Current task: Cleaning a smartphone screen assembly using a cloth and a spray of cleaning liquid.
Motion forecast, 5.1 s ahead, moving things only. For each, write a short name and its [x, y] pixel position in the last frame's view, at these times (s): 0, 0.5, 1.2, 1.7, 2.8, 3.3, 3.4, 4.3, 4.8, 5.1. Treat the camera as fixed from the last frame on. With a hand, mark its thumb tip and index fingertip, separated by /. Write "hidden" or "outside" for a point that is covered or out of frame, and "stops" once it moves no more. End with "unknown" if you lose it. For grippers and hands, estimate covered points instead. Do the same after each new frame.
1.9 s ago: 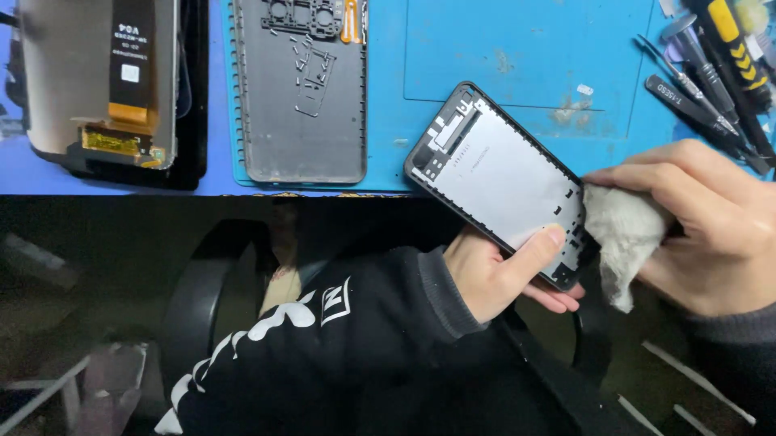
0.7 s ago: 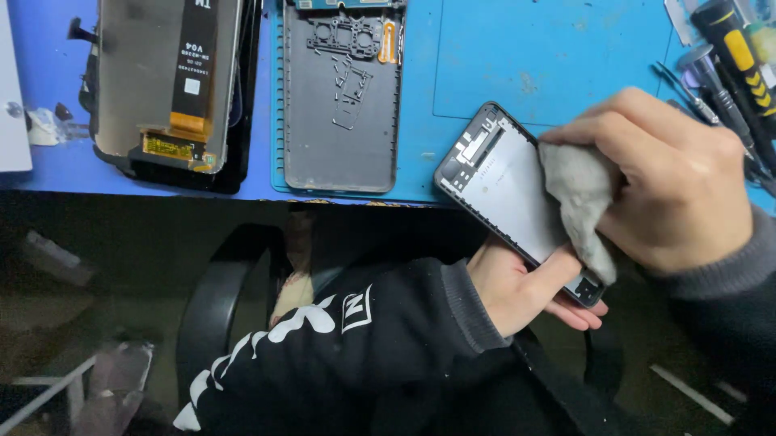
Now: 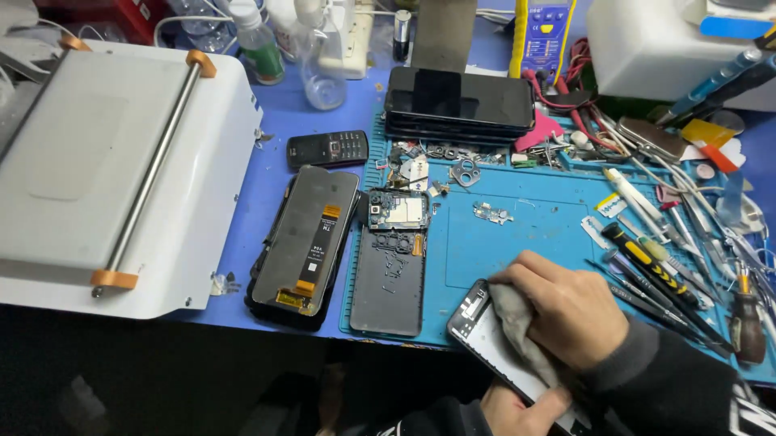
black phone frame with silver plate: [514, 360] [517, 358] [520, 360] [511, 358] [503, 343] [502, 345] [502, 345] [501, 349] [503, 354] [505, 354]
gray cleaning cloth: [518, 322] [533, 332] [627, 414] [529, 343] [577, 375] [563, 365] [577, 375] [602, 392] stops
left hand: [567, 396]/[571, 357] [569, 390]/[563, 350] [559, 395]/[573, 389] [557, 401]/[569, 398] [548, 382]/[563, 376] [550, 383]/[567, 380] [551, 383]/[568, 381] [551, 391]/[565, 388] [550, 394]/[563, 394] [552, 397]/[565, 397]
right hand: [515, 306]/[496, 281] [523, 314]/[508, 286] [617, 406]/[589, 364] [522, 330]/[507, 301] [568, 368]/[549, 327] [551, 351]/[542, 321] [554, 359]/[547, 325] [585, 389]/[573, 343] stops

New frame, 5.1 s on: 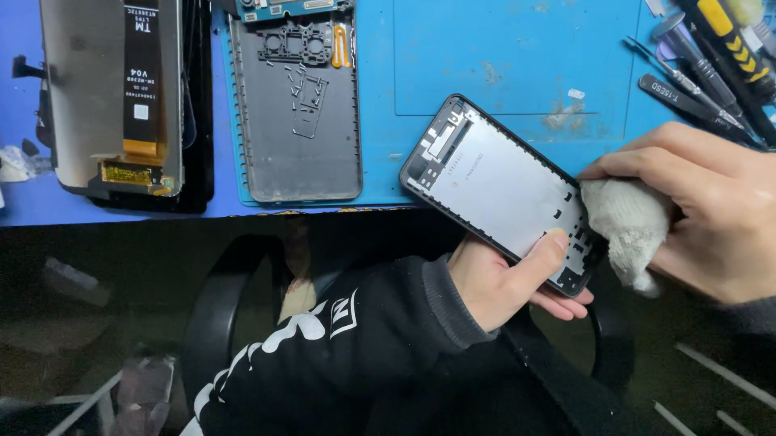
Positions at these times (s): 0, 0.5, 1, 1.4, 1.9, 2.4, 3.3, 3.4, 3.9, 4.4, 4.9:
black phone frame with silver plate: [503, 194] [505, 194] [508, 199] [503, 199] [504, 197] [508, 199] [503, 198] [500, 199] [493, 190] [488, 186] [486, 185]
gray cleaning cloth: [628, 225] [629, 227] [595, 209] [577, 207] [558, 187] [596, 216] [595, 217] [571, 205] [561, 190] [568, 192] [574, 203]
left hand: [562, 240]/[575, 236] [563, 243]/[577, 226] [570, 234]/[592, 227] [561, 240]/[576, 177] [563, 235]/[567, 167] [566, 256]/[586, 216] [562, 239]/[583, 226] [566, 241]/[584, 227] [563, 237]/[581, 224] [557, 231]/[577, 224] [547, 224]/[570, 219]
right hand: [607, 224]/[594, 169] [613, 231]/[594, 173] [587, 194]/[579, 147] [572, 201]/[561, 150] [554, 170]/[536, 121] [587, 212]/[579, 161] [569, 196]/[569, 151] [563, 192]/[565, 146] [555, 174]/[551, 132] [559, 179]/[558, 136] [585, 194]/[573, 148]

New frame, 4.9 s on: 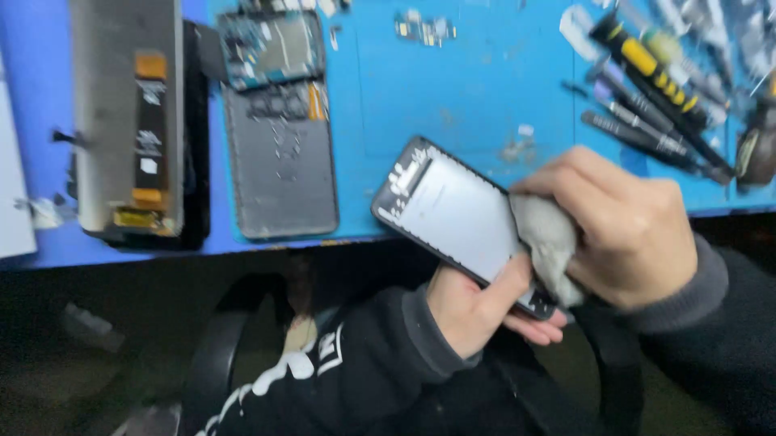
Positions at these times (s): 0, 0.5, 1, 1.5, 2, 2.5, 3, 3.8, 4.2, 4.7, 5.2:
black phone frame with silver plate: [470, 225] [491, 238] [481, 239] [489, 241] [501, 240] [511, 271] [514, 264] [513, 267] [502, 277] [481, 286] [481, 286]
gray cleaning cloth: [546, 240] [605, 269] [510, 213] [578, 258] [579, 254] [554, 242] [529, 211] [540, 235] [534, 213] [521, 219] [501, 223]
left hand: [524, 259]/[548, 254] [531, 272]/[540, 228] [531, 280]/[517, 194] [541, 280]/[542, 212] [543, 282]/[550, 245] [551, 315]/[567, 295] [540, 307]/[556, 321] [539, 316]/[551, 332] [511, 326]/[531, 343] [475, 336]/[489, 367] [474, 339]/[482, 373]
right hand: [556, 231]/[537, 192] [606, 266]/[584, 230] [511, 212]/[480, 166] [571, 249]/[548, 208] [584, 254]/[562, 213] [555, 233]/[534, 197] [529, 207]/[518, 172] [515, 201]/[514, 177] [521, 191]/[503, 160] [508, 199]/[480, 176] [491, 204]/[460, 176]

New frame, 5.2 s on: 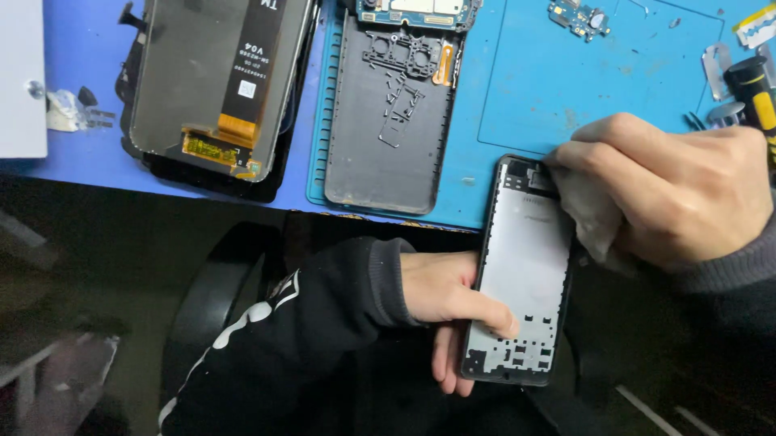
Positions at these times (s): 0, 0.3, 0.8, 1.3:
gray cleaning cloth: [589, 208] [576, 205] [540, 203] [540, 201]
right hand: [578, 183]/[557, 143] [558, 178]/[546, 140] [531, 176]/[500, 141] [533, 174]/[505, 140]

